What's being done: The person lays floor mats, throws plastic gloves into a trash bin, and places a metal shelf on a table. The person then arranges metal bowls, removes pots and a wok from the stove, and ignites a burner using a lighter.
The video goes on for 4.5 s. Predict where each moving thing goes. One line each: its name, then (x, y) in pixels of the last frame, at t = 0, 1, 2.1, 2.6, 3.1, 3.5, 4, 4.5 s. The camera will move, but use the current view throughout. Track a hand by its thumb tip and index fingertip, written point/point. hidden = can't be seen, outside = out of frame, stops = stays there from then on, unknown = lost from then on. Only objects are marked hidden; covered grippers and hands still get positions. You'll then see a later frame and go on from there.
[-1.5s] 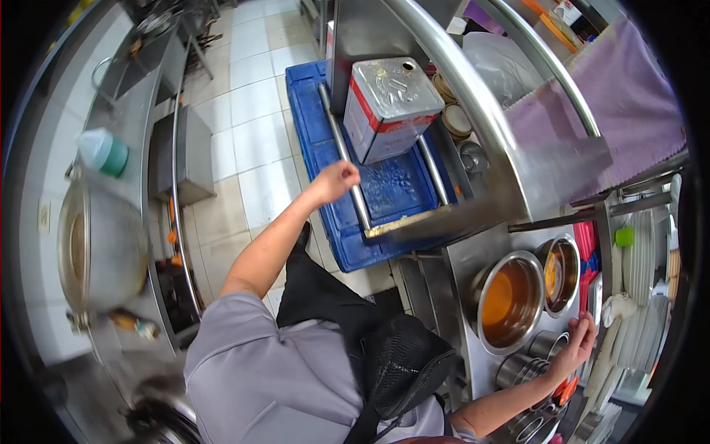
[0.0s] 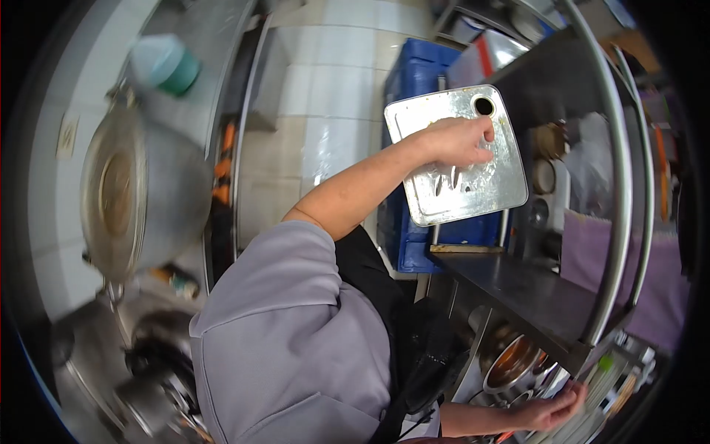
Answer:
square metal oil tin with red and white label: (457, 155) (281, 221) hidden hidden hidden hidden hidden (278, 235)
square metal oil tin with red and white label: (486, 60) (486, 60) (502, 74) (497, 84) (492, 81) (486, 70) (504, 79) (488, 39)
stainless steel table with lower shelf: (544, 200) (544, 200) (544, 200) (544, 200) (544, 200) (544, 200) (545, 226) (542, 222)
left hand: (487, 158)/(483, 139) (286, 223)/(283, 216) (518, 55)/(521, 48) (532, 62)/(536, 67) (533, 70)/(533, 69) (538, 69)/(534, 65) (532, 69)/(527, 62) (509, 26)/(505, 26)
right hand: (575, 397)/(584, 386) (575, 341)/(597, 309) (602, 374)/(607, 365) (587, 382)/(587, 387) (605, 363)/(603, 366) (631, 326)/(622, 352) (611, 54)/(602, 79) (616, 61)/(605, 78)

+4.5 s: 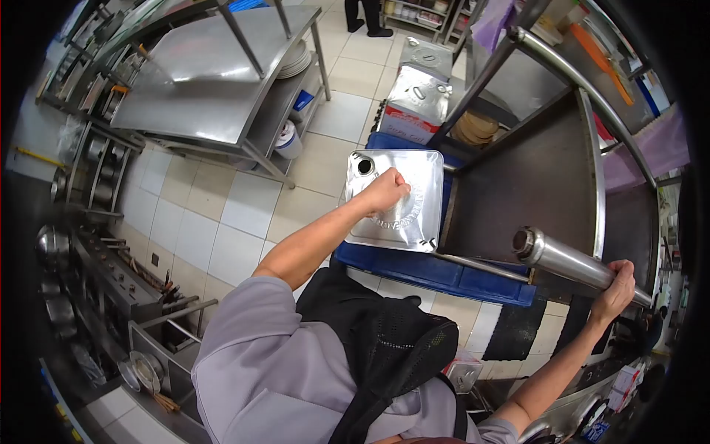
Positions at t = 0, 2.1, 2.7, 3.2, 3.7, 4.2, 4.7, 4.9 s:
square metal oil tin with red and white label: (395, 201) (418, 377) (422, 375) stops
stainless steel table with lower shelf: (560, 205) (540, 209) (540, 209) (540, 209) (540, 209) (555, 216) (547, 257) (538, 259)
left hand: (410, 187)/(401, 186) (415, 378)/(420, 378) (421, 380)/(424, 381) (412, 370)/(409, 371) (555, 314)/(553, 307) (620, 355)/(626, 320) (601, 362)/(607, 355) (594, 360)/(592, 356)
right hand: (628, 267)/(614, 269) (575, 296)/(586, 277) (600, 254)/(603, 223) (562, 348)/(567, 344) (610, 306)/(615, 302) (591, 340)/(594, 336) (641, 273)/(632, 261) (639, 247)/(624, 235)

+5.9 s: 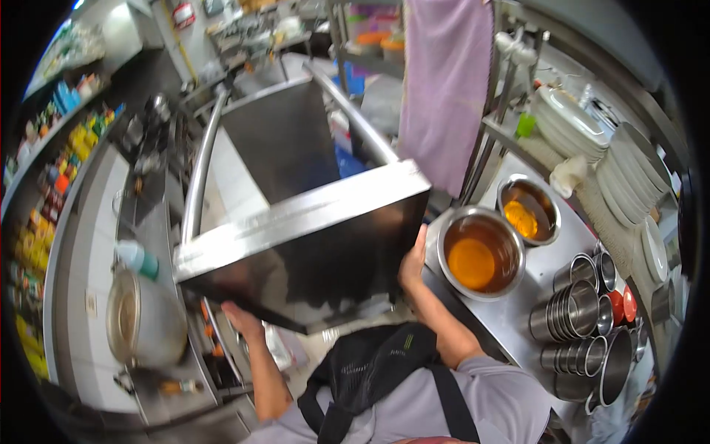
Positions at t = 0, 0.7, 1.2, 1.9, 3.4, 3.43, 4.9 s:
stainless steel table with lower shelf: (297, 222) (332, 283) (371, 312) (405, 410) (459, 413) (458, 411) (419, 387)
left hand: (219, 306)/(223, 288) (249, 439)/(240, 404) outside outside outside outside (345, 417)/(355, 409)
right hand: (425, 230)/(408, 220) (486, 311)/(453, 286) (548, 400)/(527, 366) outside/(552, 439) (549, 434)/(536, 412) (547, 429)/(533, 408) outside/(496, 443)

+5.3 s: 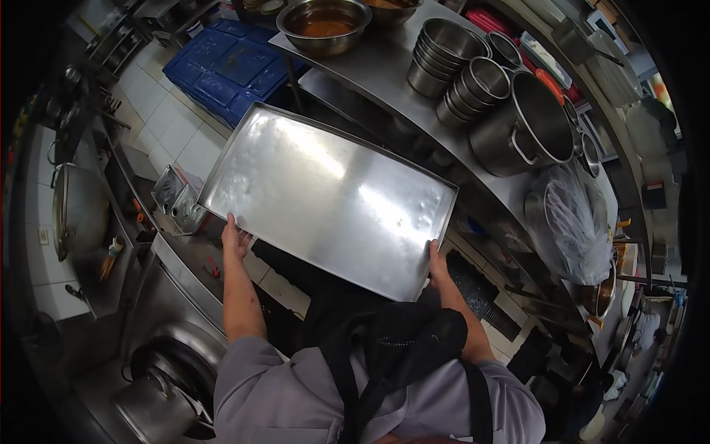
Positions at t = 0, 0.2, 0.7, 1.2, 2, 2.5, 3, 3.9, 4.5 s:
stainless steel table with lower shelf: (331, 200) (328, 197) (325, 180) (326, 180) (352, 188) (372, 201) (376, 205) (376, 200) (381, 201)
left hand: (229, 212)/(239, 215) (230, 211)/(233, 210) (238, 174)/(241, 177) (241, 172)/(243, 176) (246, 174)/(247, 175) (272, 194)/(269, 190) (275, 203)/(272, 200) (280, 199)/(277, 196) (284, 197)/(280, 196)
right hand: (433, 240)/(429, 247) (435, 240)/(430, 250) (428, 244)/(421, 255) (425, 250)/(420, 261) (436, 251)/(428, 261) (462, 266)/(454, 275) (465, 264)/(455, 270) (466, 262)/(458, 272) (470, 261)/(461, 272)

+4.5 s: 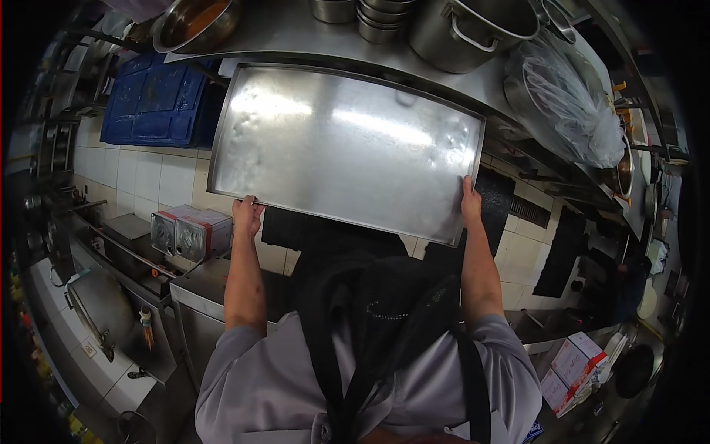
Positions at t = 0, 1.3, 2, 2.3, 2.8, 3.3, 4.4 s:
stainless steel table with lower shelf: (347, 150) (331, 142) stops
stack of steel bowls: (334, 9) outside (321, 147) (314, 171) (316, 175) (335, 165) (265, 170)
left hand: (252, 195)/(248, 195) outside (264, 117)/(273, 115) (341, 116)/(343, 134) (345, 124)/(352, 138) (310, 117)/(328, 113) (287, 202)/(236, 123)
right hand: (467, 176)/(463, 188) (373, 79)/(374, 74) (352, 135)/(359, 122) (347, 146)/(358, 144) (355, 168)/(360, 171) (378, 157)/(386, 153) (383, 88)/(397, 114)

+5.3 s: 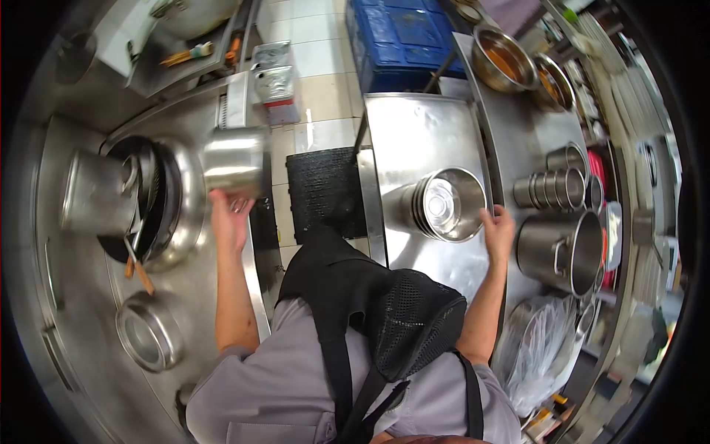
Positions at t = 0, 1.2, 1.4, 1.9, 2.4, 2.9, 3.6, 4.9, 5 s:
stack of steel bowls: (446, 205) (460, 230) (460, 230) (445, 237) (445, 260) stops
deep steel bowl: (236, 162) (474, 156) stops
deep steel bowl: hidden (488, 238) (404, 150) (286, 160) (422, 159) stops
left hand: (216, 191)/(229, 184) (454, 225)/(494, 193) (366, 175)/(361, 160) (265, 181)/(265, 184) (409, 186)/(407, 169) (417, 287)/(465, 277) (436, 280)/(469, 261) (431, 229)/(448, 222) (436, 237)/(453, 228)
right hand: (482, 212)/(494, 208) (517, 253)/(511, 247) (502, 202)/(498, 189) (464, 259)/(472, 260) (462, 283)/(465, 283) (421, 357)/(429, 342) (496, 352)/(498, 340) (465, 304)/(461, 304) (455, 291)/(454, 292)

